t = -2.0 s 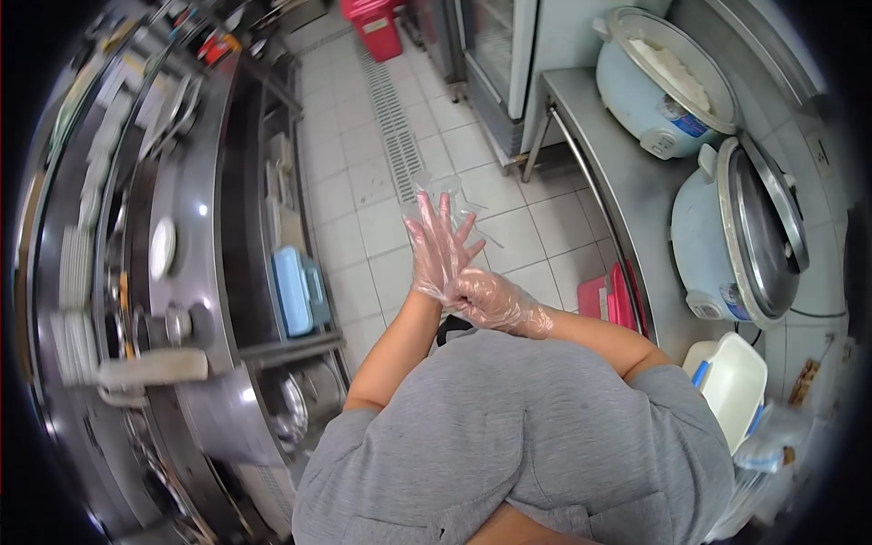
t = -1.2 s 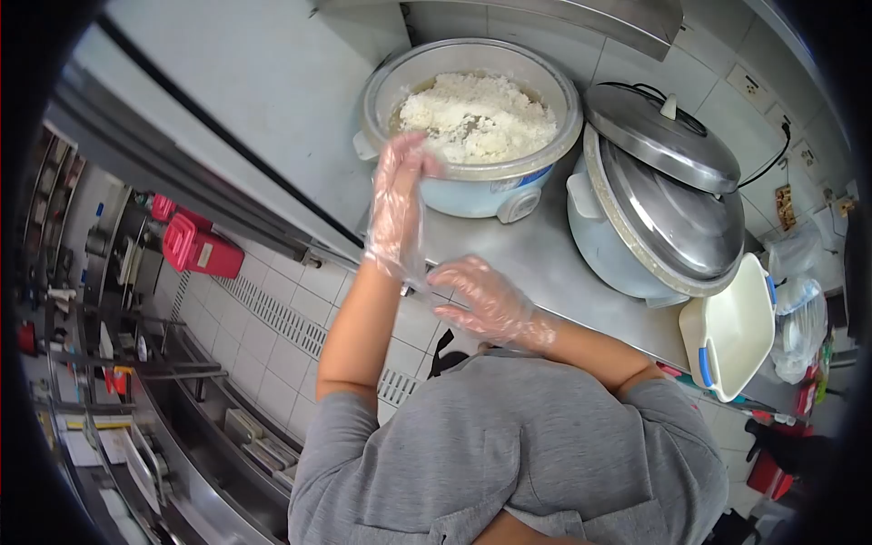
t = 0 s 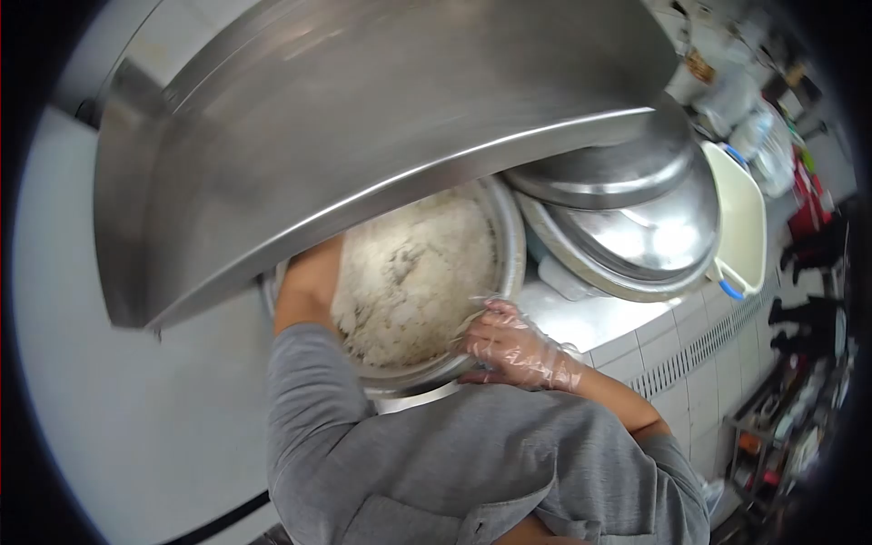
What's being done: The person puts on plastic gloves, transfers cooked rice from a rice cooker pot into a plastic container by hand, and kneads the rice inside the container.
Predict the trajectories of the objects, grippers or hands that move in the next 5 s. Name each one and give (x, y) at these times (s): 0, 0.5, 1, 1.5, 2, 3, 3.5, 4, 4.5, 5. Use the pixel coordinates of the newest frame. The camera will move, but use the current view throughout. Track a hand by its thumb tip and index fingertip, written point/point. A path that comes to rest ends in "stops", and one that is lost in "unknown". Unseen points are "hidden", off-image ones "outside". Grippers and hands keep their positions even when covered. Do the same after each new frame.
white plastic container with blue handles: (737, 222) (737, 222) (737, 222) (737, 222) (721, 220) (609, 405) (545, 421) (536, 414) (538, 408) (539, 403)
cooked white rice: (413, 279) (417, 280) (414, 303) (418, 296) (433, 292) (411, 285) (536, 415) (408, 386) (438, 265) (364, 251)
left hand: (400, 208)/(399, 180) (416, 244)/(419, 200) (442, 348)/(445, 289) (403, 314)/(389, 275) (434, 294)/(438, 287) (343, 251)/(357, 241) (529, 415)/(534, 396) (538, 439)/(529, 360) (445, 279)/(423, 227) (366, 237)/(374, 237)
right hand: (466, 378)/(456, 349) (596, 326)/(603, 317) (489, 317)/(478, 297) (632, 330)/(646, 314) (748, 267)/(746, 264) (597, 474)/(609, 457) (562, 476)/(567, 462) (559, 473)/(559, 456) (558, 470)/(559, 456) (559, 465)/(560, 451)

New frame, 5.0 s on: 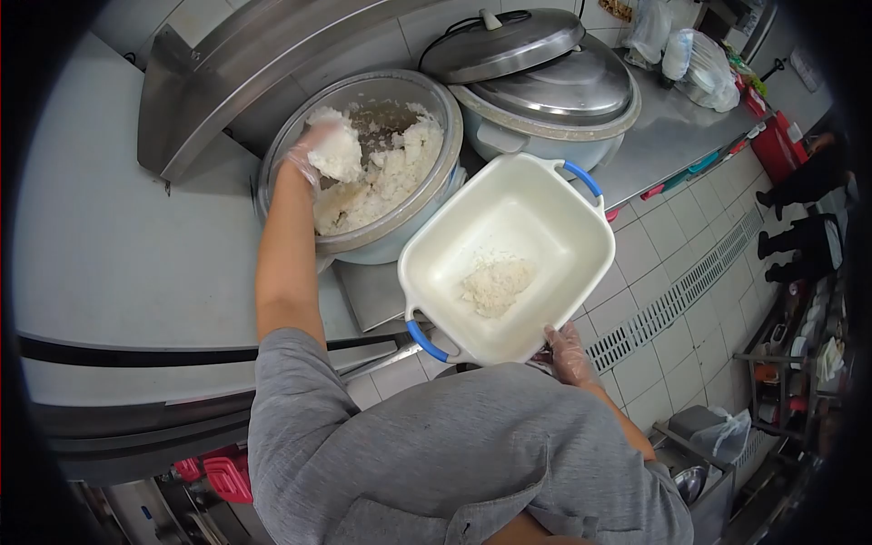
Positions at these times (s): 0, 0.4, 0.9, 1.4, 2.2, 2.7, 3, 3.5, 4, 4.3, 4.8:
white plastic container with blue handles: (507, 259) (514, 260) (509, 256) (501, 252) (512, 257) (521, 250) (532, 246) (534, 247) (538, 250) (525, 251) (492, 253)
cooked white rice: (338, 147) (477, 228) (378, 179) (381, 181) (494, 191) (390, 155) (395, 168) (393, 160) (388, 142) (363, 187) (368, 195)
left hand: (338, 124)/(345, 129) (485, 228)/(494, 183) (494, 250)/(516, 214) (340, 222)/(345, 189) (476, 229)/(502, 171) (502, 223)/(504, 207) (430, 148)/(425, 144) (410, 198)/(428, 188) (426, 183)/(434, 173) (390, 180)/(403, 165) (365, 204)/(388, 163)

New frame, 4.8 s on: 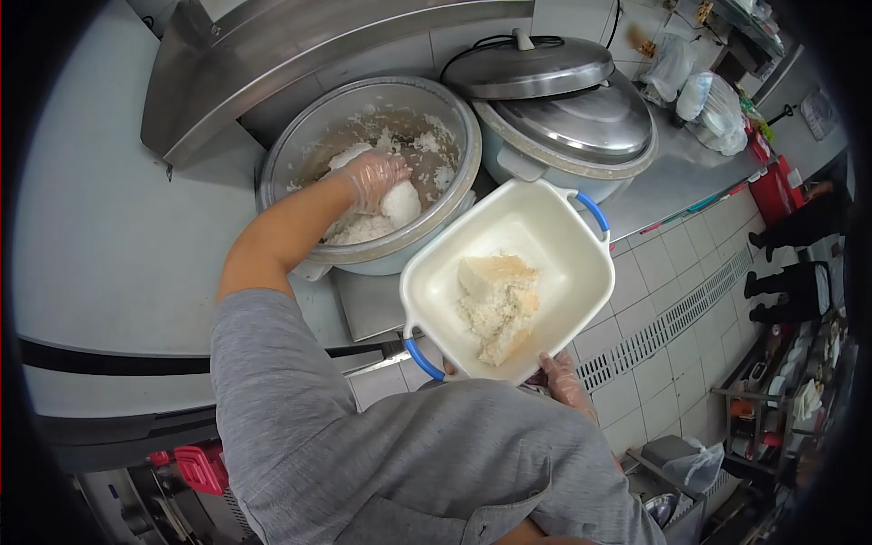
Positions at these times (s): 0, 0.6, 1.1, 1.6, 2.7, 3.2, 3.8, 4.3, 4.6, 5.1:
cooked white rice: (381, 204) (373, 193) (348, 147) (335, 149) (498, 295) (369, 212) (388, 182) (371, 186) (362, 188) (367, 183)
left hand: (376, 212)/(405, 174) (354, 209)/(394, 163) (348, 124)/(345, 114) (300, 135)/(331, 117) (479, 201)/(480, 177) (375, 192)/(367, 190) (406, 242)/(426, 214) (396, 226)/(421, 203) (376, 188)/(373, 145) (380, 215)/(362, 162)

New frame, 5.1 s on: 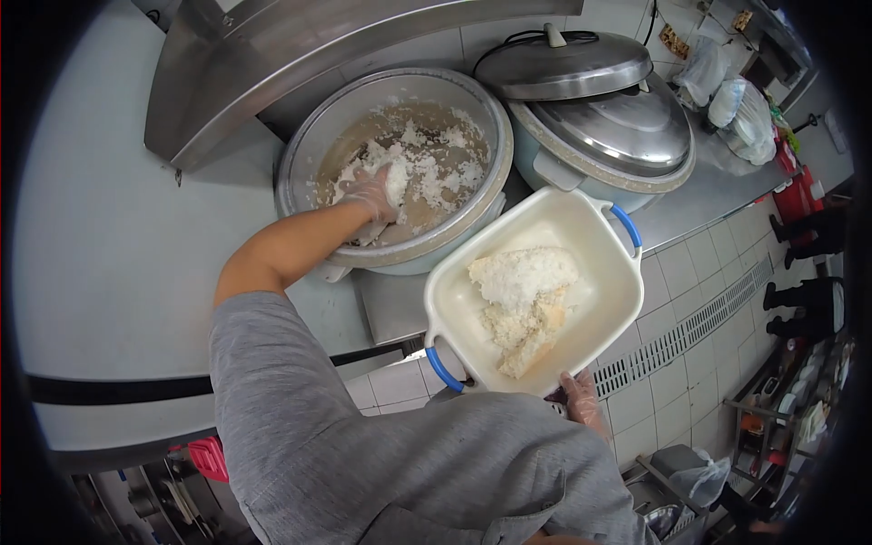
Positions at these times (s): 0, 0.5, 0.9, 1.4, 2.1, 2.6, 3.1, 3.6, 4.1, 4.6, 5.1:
cooked white rice: (391, 181) (391, 177) (374, 179) (412, 190) (434, 190) (454, 182) (453, 179) (425, 199) (452, 185) (424, 166) (415, 122)
left hand: (404, 220)/(386, 162) (396, 199)/(387, 165) (381, 160)/(376, 147) (420, 193)/(406, 172) (445, 211)/(426, 165) (456, 207)/(457, 166) (449, 201)/(444, 165) (451, 199)/(441, 161) (445, 225)/(446, 166) (424, 156)/(416, 140) (382, 115)/(399, 115)

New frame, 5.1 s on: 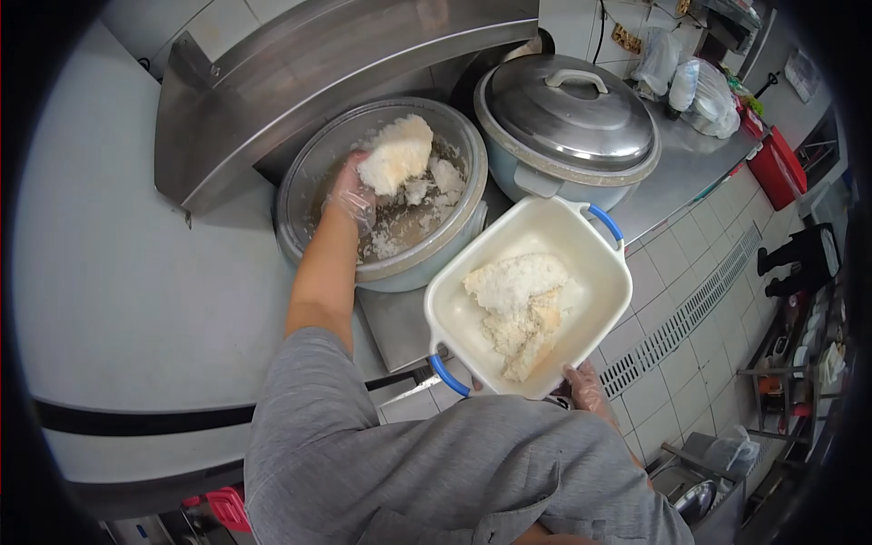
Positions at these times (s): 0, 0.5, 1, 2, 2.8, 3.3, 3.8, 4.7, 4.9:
cooked white rice: (396, 154) (460, 190) (527, 328) (436, 195) (423, 240) (414, 186) (499, 231) (524, 310) (524, 310)
left hand: (367, 151)/(382, 149) (418, 198)/(441, 179) (522, 359)/(555, 318) (418, 156)/(419, 151) (449, 220)/(453, 231) (403, 154)/(430, 159) (507, 199)/(524, 205) (460, 200)/(476, 173) (376, 151)/(375, 149)

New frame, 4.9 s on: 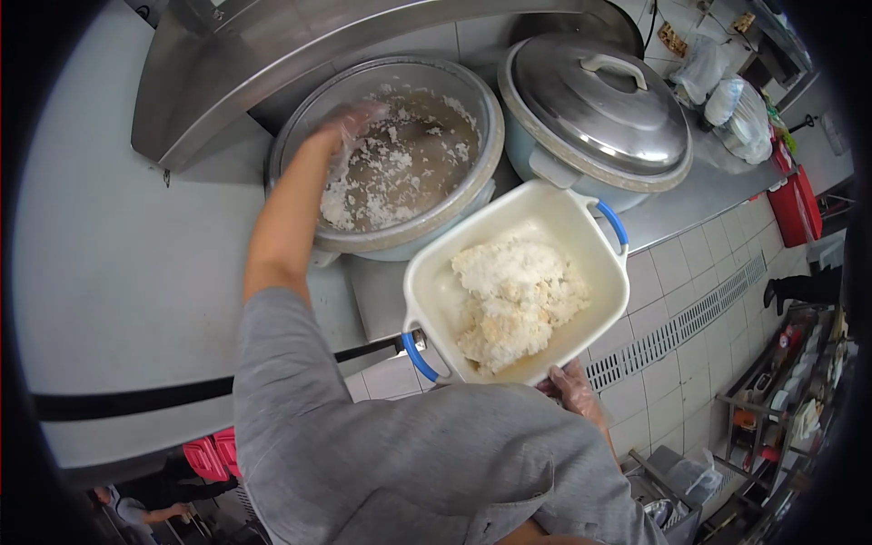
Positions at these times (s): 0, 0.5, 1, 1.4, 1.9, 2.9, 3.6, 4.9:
white plastic container with blue handles: (516, 283) (516, 281) (515, 281) (514, 283) (514, 283) (517, 286) (523, 292) (603, 328)
cooked white rice: (518, 302) (518, 302) (518, 302) (518, 302) (518, 302) (416, 162) (523, 307) (580, 324)
left hand: (381, 110)/(381, 107) (411, 166)/(415, 172) (432, 219)/(435, 217) (379, 158)/(367, 162) (423, 198)/(422, 219) (427, 129)/(441, 147) (493, 304)/(516, 278) (578, 252)/(586, 229)
right hand: (552, 367)/(551, 350) (550, 365)/(549, 352) (550, 361)/(551, 348) (551, 364)/(550, 351) (551, 364)/(550, 351) (551, 370)/(550, 353) (561, 364)/(555, 354) (599, 388)/(604, 377)

